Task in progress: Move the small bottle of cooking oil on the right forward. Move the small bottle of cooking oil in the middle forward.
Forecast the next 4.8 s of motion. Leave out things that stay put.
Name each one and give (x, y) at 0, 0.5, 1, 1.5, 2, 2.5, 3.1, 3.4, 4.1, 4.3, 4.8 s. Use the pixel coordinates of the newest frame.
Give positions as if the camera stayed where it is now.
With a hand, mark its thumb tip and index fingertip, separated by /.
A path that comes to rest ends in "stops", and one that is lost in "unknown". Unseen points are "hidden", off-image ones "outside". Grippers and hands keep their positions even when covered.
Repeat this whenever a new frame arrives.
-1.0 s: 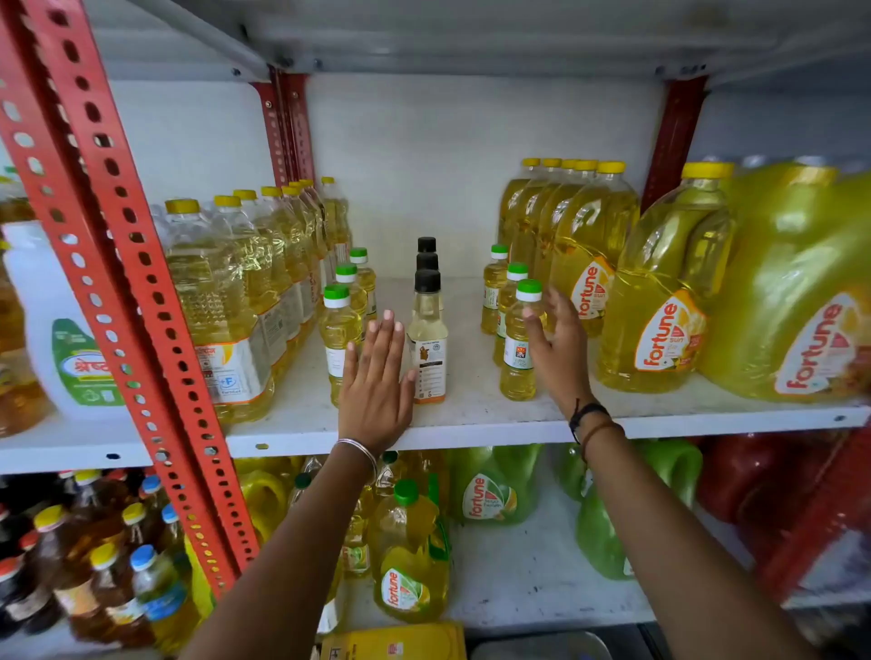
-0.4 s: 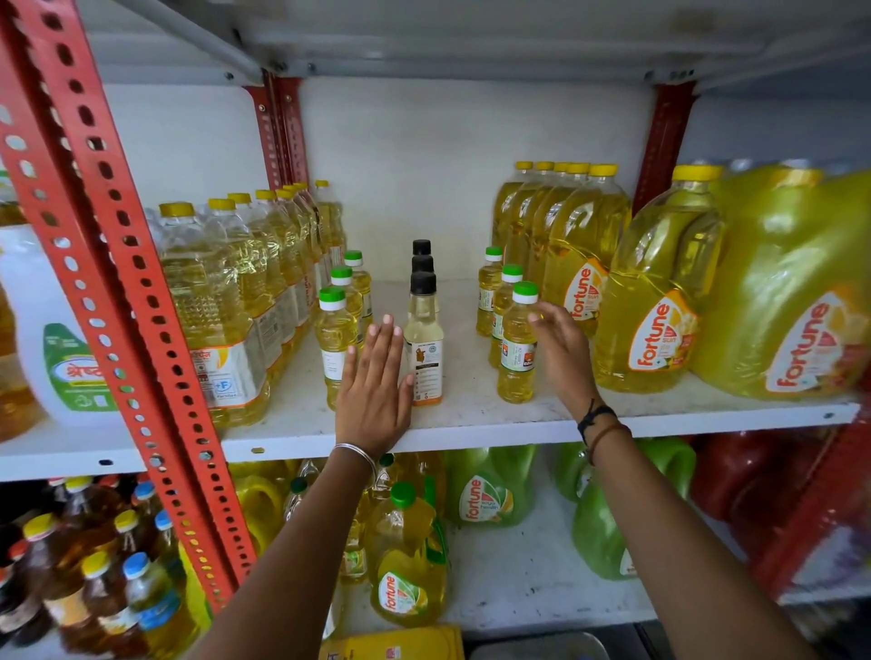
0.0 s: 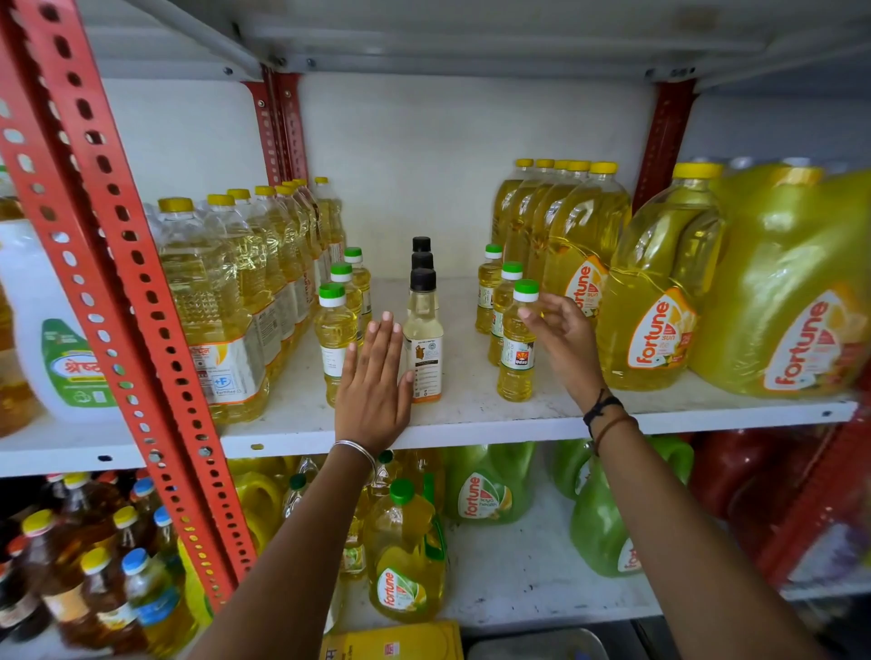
small green-capped oil bottle: (519, 344) (529, 353) (533, 356) stops
left hand: (406, 366)/(390, 318) (406, 367)/(390, 320) (407, 367)/(388, 320) (407, 367)/(390, 321) (401, 367)/(386, 321) (358, 373)/(344, 324) stops
right hand: (521, 310)/(533, 298) (534, 315)/(532, 308) (558, 316)/(548, 306) (529, 331)/(541, 312) (551, 323)/(578, 297) (419, 320)/(430, 297) (405, 311)/(437, 306) (414, 310)/(433, 299) (420, 316)/(426, 307) (419, 318)/(425, 308) (418, 322)/(433, 313)

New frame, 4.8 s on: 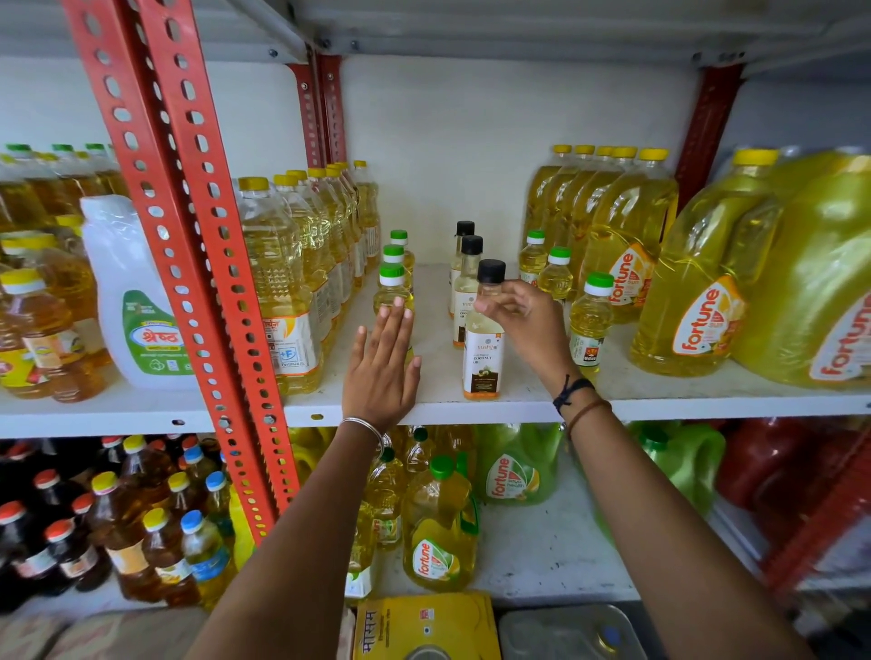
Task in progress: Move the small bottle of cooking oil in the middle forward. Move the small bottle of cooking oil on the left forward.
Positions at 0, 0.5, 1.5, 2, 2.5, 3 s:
small green-capped oil bottle: (392, 306) (392, 306) (383, 330) (377, 331) (381, 333) (381, 340)
left hand: (414, 352)/(403, 304) (324, 326)/(306, 277) (319, 331)/(308, 281) stops
right hand: (475, 303)/(487, 294) (478, 286)/(501, 271) (353, 282)/(390, 276) (357, 284)/(386, 287) (371, 290)/(383, 288) (369, 295)/(381, 292)

